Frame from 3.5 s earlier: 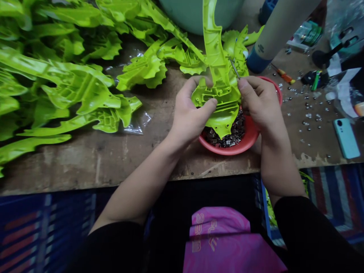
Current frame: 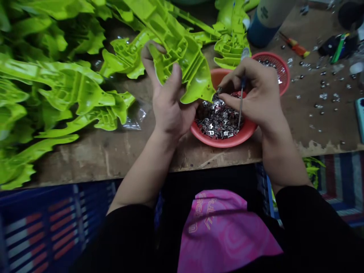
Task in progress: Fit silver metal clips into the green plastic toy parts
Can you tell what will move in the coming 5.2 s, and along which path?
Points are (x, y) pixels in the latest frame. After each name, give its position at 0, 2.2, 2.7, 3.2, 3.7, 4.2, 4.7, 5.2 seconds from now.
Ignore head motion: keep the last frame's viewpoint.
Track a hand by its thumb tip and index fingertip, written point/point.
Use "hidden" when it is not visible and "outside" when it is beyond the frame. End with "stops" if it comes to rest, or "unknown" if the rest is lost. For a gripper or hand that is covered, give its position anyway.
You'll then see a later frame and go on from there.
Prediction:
green plastic toy part: (181, 61) hidden (191, 68) (193, 69) (212, 83) (214, 88) (215, 120) (214, 120)
small blue-handled screwdriver: (243, 87) (287, 71) (278, 66) (291, 61) (289, 65) (273, 76) (255, 97) (254, 99)
silver metal clip: hidden hidden hidden hidden hidden (236, 85) (214, 94) hidden
right hand: (216, 98)/(235, 91) (252, 64)/(277, 69) (255, 69)/(271, 66) (262, 67)/(287, 58) (247, 63)/(279, 59) (231, 89)/(259, 77) (221, 100)/(242, 102) (217, 97)/(239, 100)

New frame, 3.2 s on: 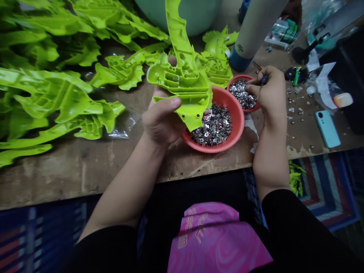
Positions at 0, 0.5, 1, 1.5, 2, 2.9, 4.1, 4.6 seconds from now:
green plastic toy part: (185, 83) (200, 95) (202, 99) (204, 126) (203, 126) (203, 98) (204, 100) (201, 99)
small blue-handled screwdriver: (263, 82) (259, 84) (247, 90) (235, 106) (235, 108) (225, 87) (211, 106) (208, 111)
silver metal clip: hidden hidden (220, 97) (203, 104) hidden hidden hidden hidden
left hand: (184, 101)/(180, 51) (204, 114)/(200, 71) (205, 116)/(209, 85) (199, 131)/(220, 108) (195, 131)/(219, 106) (200, 101)/(196, 81) (212, 114)/(205, 91) (210, 115)/(206, 90)
right hand: (242, 85)/(260, 80) (228, 81)/(252, 79) (216, 99)/(238, 91) (208, 108)/(226, 110) (205, 106)/(224, 109) (224, 91)/(221, 93) (202, 111)/(194, 107) (202, 110)/(197, 103)

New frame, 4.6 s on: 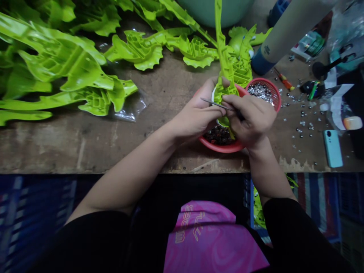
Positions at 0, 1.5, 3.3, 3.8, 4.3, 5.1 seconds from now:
green plastic toy part: (224, 95) (229, 93) (242, 106) (300, 225) hidden hidden
green plastic toy part: (65, 62) (65, 62) (65, 62) (76, 61) (117, 118) (188, 37)
small blue-handled screwdriver: (227, 108) (233, 98) (279, 96) (330, 247) (289, 199) (225, 122)
left hand: (230, 113)/(231, 86) (226, 97)/(230, 80) (229, 105)/(233, 85) (139, 105)/(123, 88) (164, 150)/(158, 150) (197, 64)/(193, 53)
right hand: (223, 106)/(217, 99) (229, 101)/(233, 109) (262, 93)/(251, 104) (326, 227)/(314, 230) unknown

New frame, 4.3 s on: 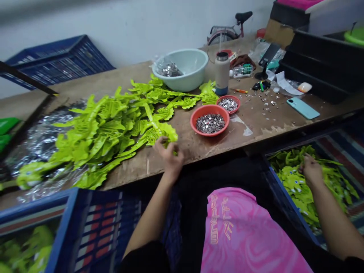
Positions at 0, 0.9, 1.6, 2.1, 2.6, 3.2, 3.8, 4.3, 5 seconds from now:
green plastic toy part: (161, 132) (174, 94) (181, 98) (185, 95) (191, 96) (191, 96) (189, 95) (186, 96) (187, 99)
small blue-handled screwdriver: (279, 147) (212, 123) (213, 100) (208, 106) (210, 104) (210, 105) (227, 94) (229, 99) (229, 94)
silver metal clip: hidden hidden (204, 107) (196, 107) (196, 106) (198, 109) hidden hidden hidden
left hand: (182, 143)/(180, 145) (182, 102)/(180, 100) (191, 108)/(184, 103) (197, 111)/(188, 104) (199, 115)/(190, 106) (202, 116)/(197, 107) (197, 109)/(189, 103) (189, 105)/(185, 101) (191, 106)/(187, 101)

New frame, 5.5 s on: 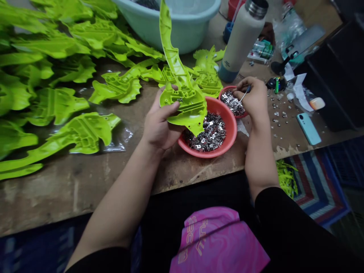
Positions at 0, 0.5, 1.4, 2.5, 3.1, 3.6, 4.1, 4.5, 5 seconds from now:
green plastic toy part: (185, 102) (190, 106) (194, 111) (196, 125) (193, 129) (195, 129) (193, 111) stops
small blue-handled screwdriver: (246, 91) (222, 118) (219, 119) (227, 113) (222, 120) (221, 119) (208, 111) (199, 105) (201, 112)
left hand: (182, 102)/(175, 90) (196, 111)/(189, 96) (196, 116)/(190, 98) (189, 137)/(207, 104) (191, 137)/(209, 104) (194, 138)/(209, 108) (192, 115)/(185, 99) (194, 116)/(187, 98) (197, 115)/(187, 100)
right hand: (236, 95)/(234, 90) (199, 113)/(206, 113) (198, 118)/(198, 114) (206, 108)/(215, 109) (201, 115)/(208, 119) (199, 116)/(209, 120) unknown

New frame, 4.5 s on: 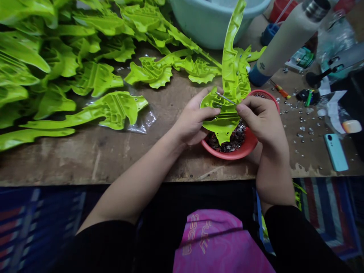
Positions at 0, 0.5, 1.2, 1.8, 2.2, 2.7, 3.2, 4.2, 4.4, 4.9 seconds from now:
green plastic toy part: (223, 108) (224, 108) (228, 104) (226, 107) (304, 83) (339, 191) (306, 232) hidden hidden hidden
green plastic toy part: (199, 70) (199, 70) (199, 70) (199, 70) (199, 70) (199, 70) (195, 65) (272, 63) (208, 58) (217, 72)
small blue-handled screwdriver: (232, 102) (231, 111) (243, 102) (255, 94) hidden hidden hidden hidden (240, 114) (256, 104)
left hand: (225, 113)/(220, 93) (230, 112)/(220, 95) (234, 106)/(225, 99) (217, 102)/(215, 95) (185, 72)/(182, 64) (197, 85)/(199, 84) (198, 84)/(199, 77) (234, 83)/(219, 64) (202, 78)/(198, 74) (208, 93)/(202, 77)
right hand: (231, 108)/(236, 117) (225, 113)/(239, 125) (229, 114)/(238, 100) (239, 100)/(233, 105) (289, 99)/(298, 95) (338, 199)/(340, 210) (316, 219)/(311, 225) (291, 56)/(264, 71) (224, 107)/(224, 106) (234, 106)/(236, 104)

